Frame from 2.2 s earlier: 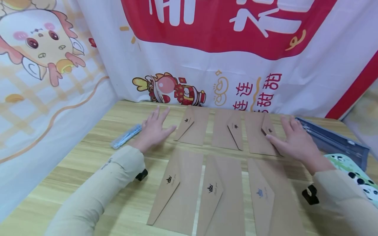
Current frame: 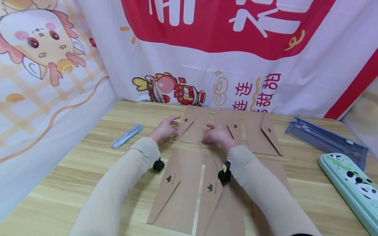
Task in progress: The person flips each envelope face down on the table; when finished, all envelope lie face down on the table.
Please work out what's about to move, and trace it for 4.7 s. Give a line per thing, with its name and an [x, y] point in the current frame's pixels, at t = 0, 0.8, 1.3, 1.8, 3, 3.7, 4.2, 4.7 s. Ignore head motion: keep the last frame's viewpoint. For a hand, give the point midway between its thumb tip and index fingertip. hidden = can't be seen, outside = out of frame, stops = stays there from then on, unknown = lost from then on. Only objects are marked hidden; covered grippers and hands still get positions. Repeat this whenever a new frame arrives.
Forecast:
brown paper envelope: [194, 125] [186, 123] [184, 119] [193, 112] [197, 115] [201, 108] [196, 117] [194, 124]
left hand: [176, 124] [170, 121] [171, 114] [187, 108] [193, 112] [183, 122] [177, 126] [175, 132]
right hand: [202, 131] [195, 132] [189, 132] [187, 125] [205, 125] [207, 128] [205, 132] [202, 137]

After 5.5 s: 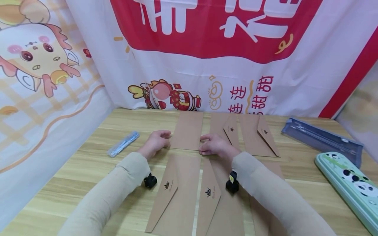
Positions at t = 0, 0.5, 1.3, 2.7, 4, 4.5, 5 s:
left hand: [167, 138] [185, 127] [212, 131] [202, 131] [217, 119] stops
right hand: [197, 143] [206, 135] [238, 137] [226, 141] [217, 141] [219, 129] [217, 131]

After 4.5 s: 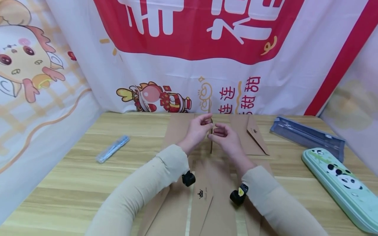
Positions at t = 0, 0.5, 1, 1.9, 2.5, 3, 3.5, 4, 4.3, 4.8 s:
brown paper envelope: [211, 133] [210, 130] [210, 121] [215, 113] [212, 127] [211, 132] stops
left hand: [209, 119] [208, 118] [210, 121] [200, 129] [195, 139] [195, 144] [195, 144] [209, 132] [219, 132] [232, 134]
right hand: [209, 130] [207, 132] [217, 128] [229, 128] [224, 139] [222, 144] [222, 145] [230, 135] [242, 132] [259, 135]

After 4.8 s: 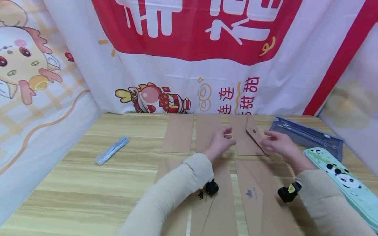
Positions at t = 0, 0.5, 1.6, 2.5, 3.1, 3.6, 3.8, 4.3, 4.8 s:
brown paper envelope: [247, 134] [247, 134] [243, 133] [229, 129] [236, 128] [236, 129] [236, 129] [237, 128] [239, 122]
left hand: [231, 135] [234, 140] [232, 139] [224, 128] [237, 123] [241, 124] [241, 123] [238, 118] [227, 129]
right hand: [258, 135] [263, 142] [257, 142] [234, 142] [238, 143] [240, 136] [239, 132] [240, 132] [252, 128]

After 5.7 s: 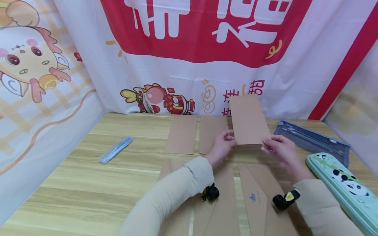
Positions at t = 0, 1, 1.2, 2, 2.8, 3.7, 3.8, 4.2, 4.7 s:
brown paper envelope: [249, 121] [249, 137] stops
brown paper envelope: [177, 214] [177, 214] [177, 214] [177, 214] [177, 214] [177, 214] [156, 208] [154, 200] [149, 189]
left hand: [233, 137] [233, 150] [233, 151] [226, 137] [178, 151] [152, 172] [152, 172] [149, 166] [150, 153]
right hand: [262, 138] [261, 145] [261, 145] [259, 139] [212, 161] [187, 175] [186, 175] [180, 172] [173, 170]

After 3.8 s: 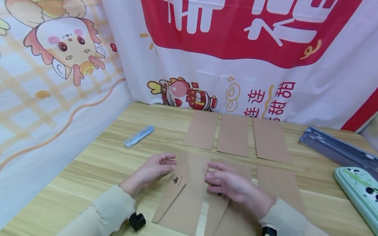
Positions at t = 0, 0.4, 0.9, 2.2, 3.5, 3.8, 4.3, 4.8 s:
brown paper envelope: [183, 191] [180, 185] [178, 173] [204, 173] [199, 173] [204, 164] [202, 160] [194, 170]
left hand: [172, 162] [170, 156] [172, 144] [200, 143] [201, 142] [198, 139] [179, 150] [174, 157]
right hand: [205, 169] [199, 165] [192, 163] [200, 155] [197, 158] [205, 156] [211, 157] [205, 166]

